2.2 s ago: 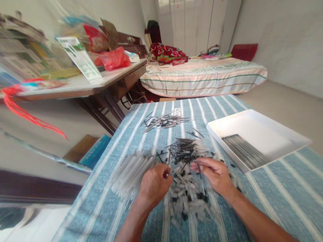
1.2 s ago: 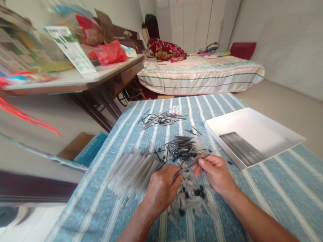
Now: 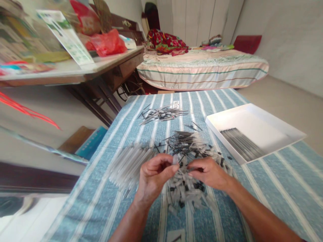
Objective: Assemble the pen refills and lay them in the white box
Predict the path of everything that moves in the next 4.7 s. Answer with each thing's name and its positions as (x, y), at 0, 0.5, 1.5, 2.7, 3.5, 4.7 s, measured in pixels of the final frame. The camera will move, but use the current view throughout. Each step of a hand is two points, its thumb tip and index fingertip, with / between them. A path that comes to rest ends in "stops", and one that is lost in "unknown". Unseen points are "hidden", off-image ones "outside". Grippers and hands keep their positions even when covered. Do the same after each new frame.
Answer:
translucent pen barrel: (175, 161) (170, 155) (177, 158) (189, 170) stops
left hand: (177, 168)/(175, 165) (174, 161)/(172, 159) (178, 163)/(175, 163) (188, 176)/(188, 178) (188, 179)/(187, 181) (187, 179)/(186, 182)
right hand: (191, 174)/(192, 178) (190, 178)/(195, 182) (191, 176)/(193, 180) (195, 167)/(195, 167) (193, 172)/(194, 172) (193, 169)/(199, 176)

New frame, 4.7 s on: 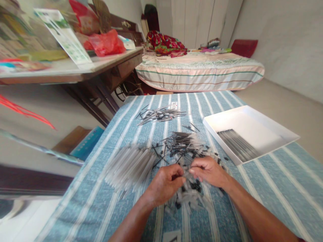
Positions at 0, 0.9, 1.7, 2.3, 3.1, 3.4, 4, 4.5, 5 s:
translucent pen barrel: (186, 173) (186, 174) (185, 173) (183, 169) (161, 152) (162, 154) (164, 158) (167, 160) (171, 164)
left hand: (184, 180)/(183, 183) (184, 181)/(183, 183) (183, 179)/(182, 184) (183, 174)/(183, 176) (168, 156)/(165, 159) (169, 156)/(166, 154) (169, 157)/(166, 157) (171, 159)/(168, 158) (174, 162)/(173, 162)
right hand: (190, 170)/(195, 177) (189, 169)/(199, 180) (188, 172)/(194, 176) (192, 162)/(199, 171) (196, 168)/(194, 171) (196, 173)/(192, 177) (190, 176)/(192, 177) (189, 175)/(192, 177) (189, 173)/(191, 174)

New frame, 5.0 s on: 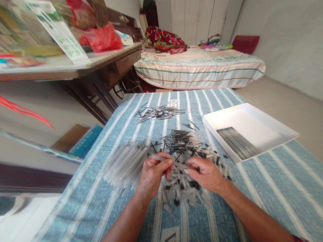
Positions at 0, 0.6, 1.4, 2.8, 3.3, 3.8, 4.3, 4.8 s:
translucent pen barrel: (169, 162) (174, 164) (230, 132) (239, 137) hidden hidden hidden hidden
translucent pen cap: (184, 167) (184, 167) (238, 138) (249, 143) hidden hidden hidden hidden
left hand: (172, 160)/(171, 160) (175, 161)/(173, 163) (177, 160)/(176, 156) (173, 162)/(173, 160) (165, 160)/(167, 160) (157, 162)/(161, 165) (150, 168)/(148, 171) (149, 166)/(149, 167)
right hand: (187, 171)/(189, 172) (187, 170)/(190, 173) (229, 134)/(227, 137) (239, 138)/(238, 140) (185, 167)/(185, 167) (184, 170)/(183, 172) (184, 170)/(184, 172) (187, 169)/(186, 171)

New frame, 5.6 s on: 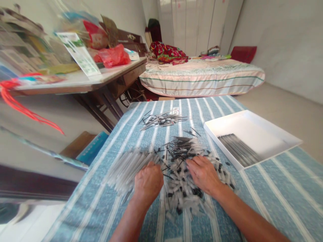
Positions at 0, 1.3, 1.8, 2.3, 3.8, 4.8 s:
translucent pen barrel: hidden (178, 174) (180, 172) (169, 163) (183, 176) (184, 180)
left hand: (159, 171)/(158, 177) (177, 178)/(172, 186) (181, 178)/(178, 185) (173, 170)/(174, 169) (185, 184)/(185, 189) (186, 189)/(181, 194)
right hand: (189, 166)/(187, 164) (192, 158)/(189, 156) (188, 166)/(182, 163) (195, 164)/(194, 167) (188, 171)/(187, 169) (189, 176)/(188, 178)

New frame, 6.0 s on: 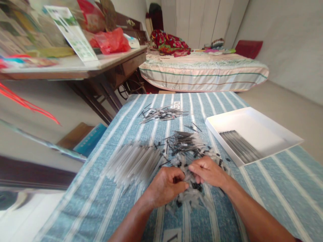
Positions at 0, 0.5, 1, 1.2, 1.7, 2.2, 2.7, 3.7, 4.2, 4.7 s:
translucent pen barrel: (187, 176) (186, 177) (182, 175) (180, 173) (175, 169) (155, 151) (152, 151) (153, 152) stops
left hand: (186, 186)/(183, 189) (184, 184)/(180, 188) (184, 176)/(182, 178) (181, 177)/(181, 183) (177, 170)/(177, 174) (160, 154)/(158, 154) (158, 153)/(156, 154) (158, 152)/(156, 154) (158, 153)/(157, 155) (154, 152)/(154, 153)
right hand: (189, 169)/(197, 180) (188, 171)/(195, 178) (188, 162)/(198, 174) (189, 161)/(199, 172) (193, 154)/(198, 167) (179, 160)/(174, 157) (184, 163)/(183, 167) (177, 165)/(178, 168) (180, 167)/(180, 164) (178, 170)/(177, 171)

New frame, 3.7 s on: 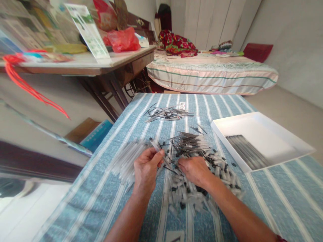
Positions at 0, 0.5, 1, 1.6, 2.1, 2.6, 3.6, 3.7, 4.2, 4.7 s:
translucent pen barrel: (159, 151) (160, 151) (159, 153) (163, 155) (166, 158) (168, 158) (252, 141) (252, 144) hidden hidden
translucent pen cap: hidden hidden (180, 168) (178, 167) (180, 165) (181, 164) (267, 153) (264, 154) hidden hidden
left hand: (164, 151)/(162, 153) (165, 152)/(163, 154) (160, 151)/(160, 152) (165, 153)/(164, 153) (168, 156)/(167, 157) (169, 156)/(168, 157) (183, 161)/(179, 156) (184, 161)/(180, 157) (182, 161)/(180, 157) (172, 158)/(172, 156)
right hand: (182, 166)/(183, 168) (184, 167)/(184, 165) (184, 171)/(182, 171) (182, 171)/(180, 171) (184, 168)/(185, 169) (185, 168)/(186, 171) (261, 148)/(259, 151) (259, 150)/(257, 154) (258, 152)/(259, 158) (261, 153)/(263, 157)

